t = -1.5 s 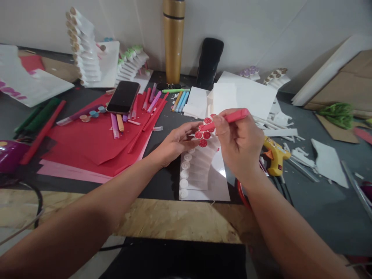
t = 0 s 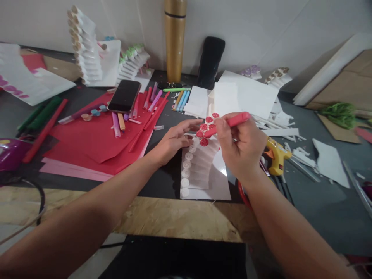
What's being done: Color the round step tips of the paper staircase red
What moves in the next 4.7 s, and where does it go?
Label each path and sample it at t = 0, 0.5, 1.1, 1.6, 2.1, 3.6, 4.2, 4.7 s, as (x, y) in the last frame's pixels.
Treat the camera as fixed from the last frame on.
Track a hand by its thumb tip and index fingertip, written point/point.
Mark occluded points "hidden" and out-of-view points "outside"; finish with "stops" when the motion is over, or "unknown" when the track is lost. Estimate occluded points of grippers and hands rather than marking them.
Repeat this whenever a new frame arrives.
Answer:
red marker pen: (226, 125) (242, 118) (230, 124) (230, 125) (225, 127) (225, 127) (221, 126) (220, 128)
white paper staircase with red step tips: (202, 159) (209, 149) stops
left hand: (193, 144)/(205, 122) (200, 140)/(201, 119) (198, 138)/(196, 124) (199, 139)/(199, 124) (199, 139)/(198, 123) (198, 138)/(194, 130) stops
right hand: (219, 124)/(219, 127) (235, 118)/(232, 118) (225, 121)/(226, 122) (224, 123)/(224, 124) (219, 126)/(221, 130) (220, 125)/(220, 129) (216, 126)/(217, 128) (215, 127)/(216, 131)

